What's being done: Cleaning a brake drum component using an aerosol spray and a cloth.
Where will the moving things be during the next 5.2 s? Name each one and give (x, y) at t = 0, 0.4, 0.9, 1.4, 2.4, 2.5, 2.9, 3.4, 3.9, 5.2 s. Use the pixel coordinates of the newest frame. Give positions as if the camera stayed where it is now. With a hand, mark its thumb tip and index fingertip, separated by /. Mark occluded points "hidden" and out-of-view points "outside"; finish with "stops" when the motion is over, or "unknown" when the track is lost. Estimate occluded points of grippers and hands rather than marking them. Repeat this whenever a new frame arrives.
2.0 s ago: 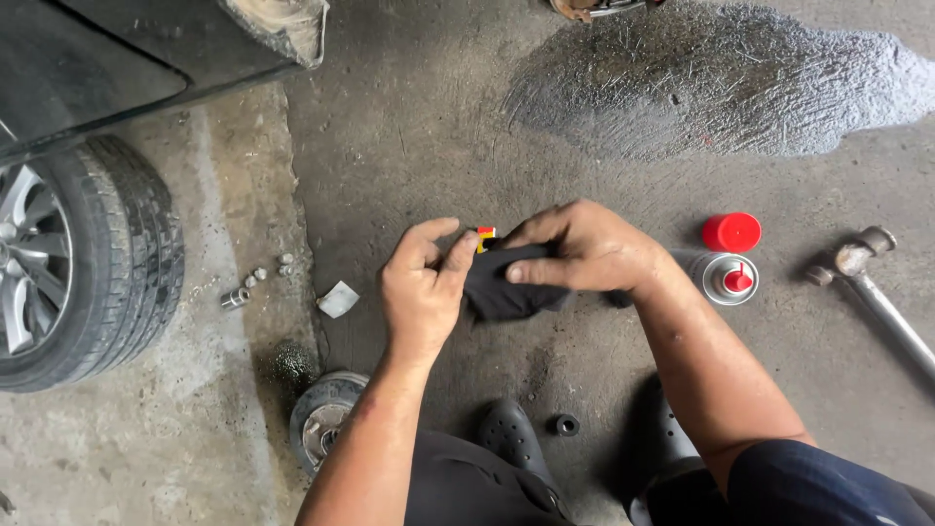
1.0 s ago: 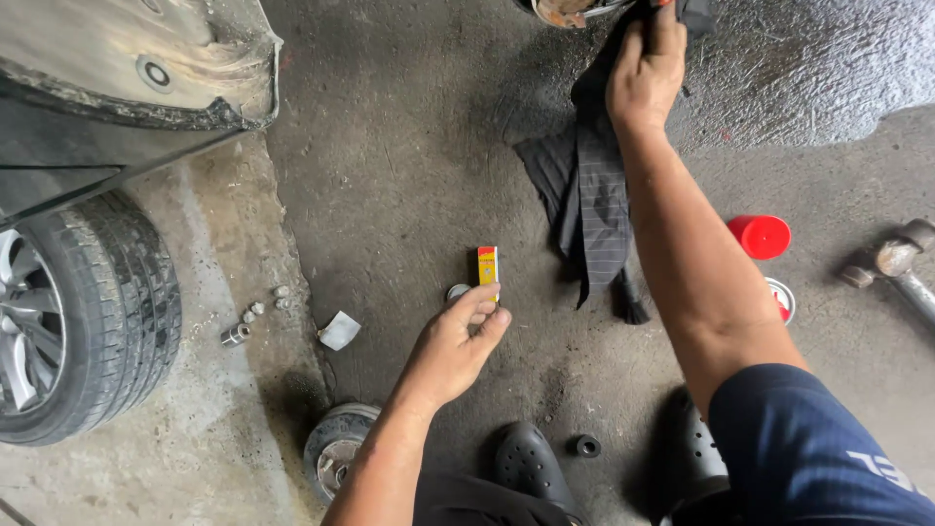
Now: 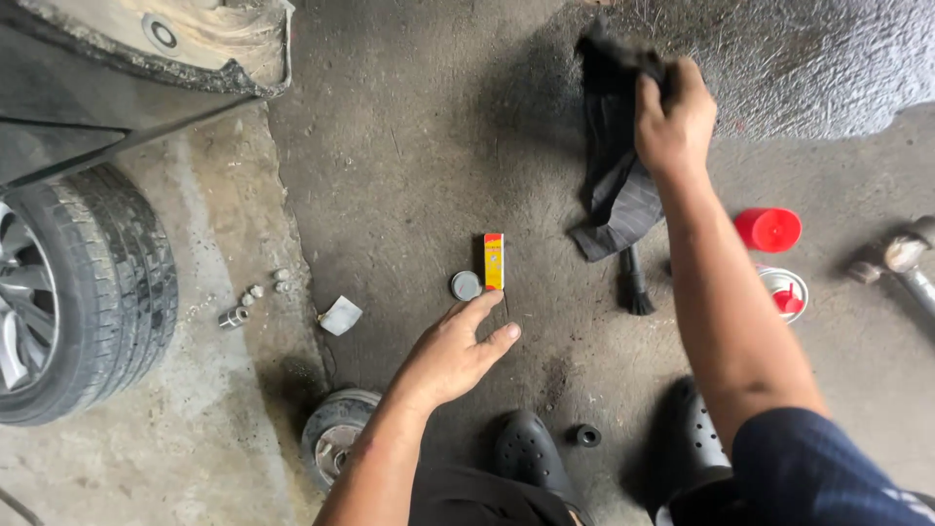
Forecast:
black cloth rag: (617, 146) (657, 136) (629, 141) (617, 137) (653, 118) (656, 147) (656, 141) (540, 130) (559, 140) (483, 119)
left hand: (518, 327)/(498, 287) (529, 335)/(509, 289) stops
right hand: (654, 70)/(662, 70) (806, 63)/(713, 49) (650, 44)/(670, 15) (646, 46)/outside (686, 38)/outside (663, 48)/outside (690, 39)/outside (535, 65)/outside (587, 60)/outside (490, 28)/outside

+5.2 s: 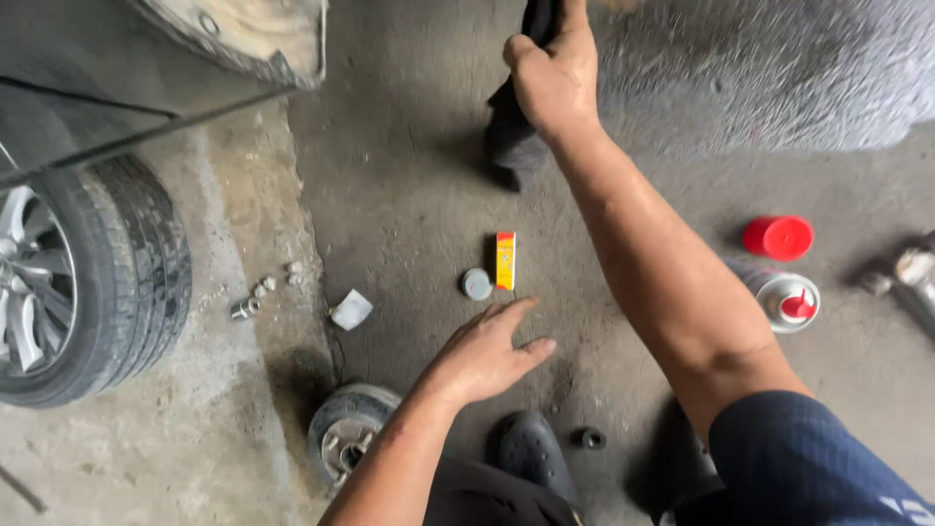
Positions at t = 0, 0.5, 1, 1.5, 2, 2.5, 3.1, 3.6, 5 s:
black cloth rag: (514, 120) (494, 108) (594, 38) (488, 85) (551, 42) (600, 103) (628, 86) (654, 86) hidden
right hand: (527, 33)/outside outside outside (517, 18)/outside outside (636, 73)/outside (649, 54)/outside (681, 52)/outside unknown

